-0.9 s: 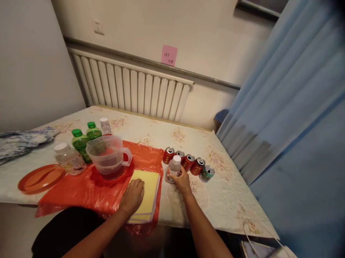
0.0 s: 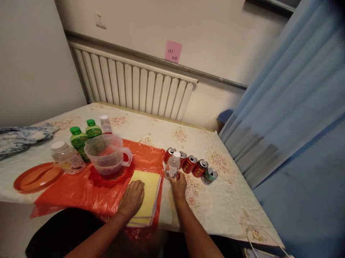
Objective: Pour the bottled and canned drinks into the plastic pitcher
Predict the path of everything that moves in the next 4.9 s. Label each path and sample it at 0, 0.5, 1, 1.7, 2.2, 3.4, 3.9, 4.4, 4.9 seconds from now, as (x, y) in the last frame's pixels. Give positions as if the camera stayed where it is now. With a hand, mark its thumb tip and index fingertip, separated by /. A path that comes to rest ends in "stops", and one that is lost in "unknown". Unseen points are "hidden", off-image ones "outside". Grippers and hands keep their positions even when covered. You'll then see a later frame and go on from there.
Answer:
left hand: (142, 189)/(145, 187) (142, 189)/(145, 188) (142, 189)/(145, 188) (142, 189)/(145, 186) (141, 190)/(145, 186) (110, 201)/(115, 195) (75, 168)/(48, 163) (77, 162)/(64, 158) (79, 166)/(64, 163)
right hand: (170, 176)/(175, 172) (170, 174)/(175, 169) (170, 174)/(174, 168) (169, 173)/(173, 168) (170, 174)/(174, 169) (175, 183)/(176, 178) stops

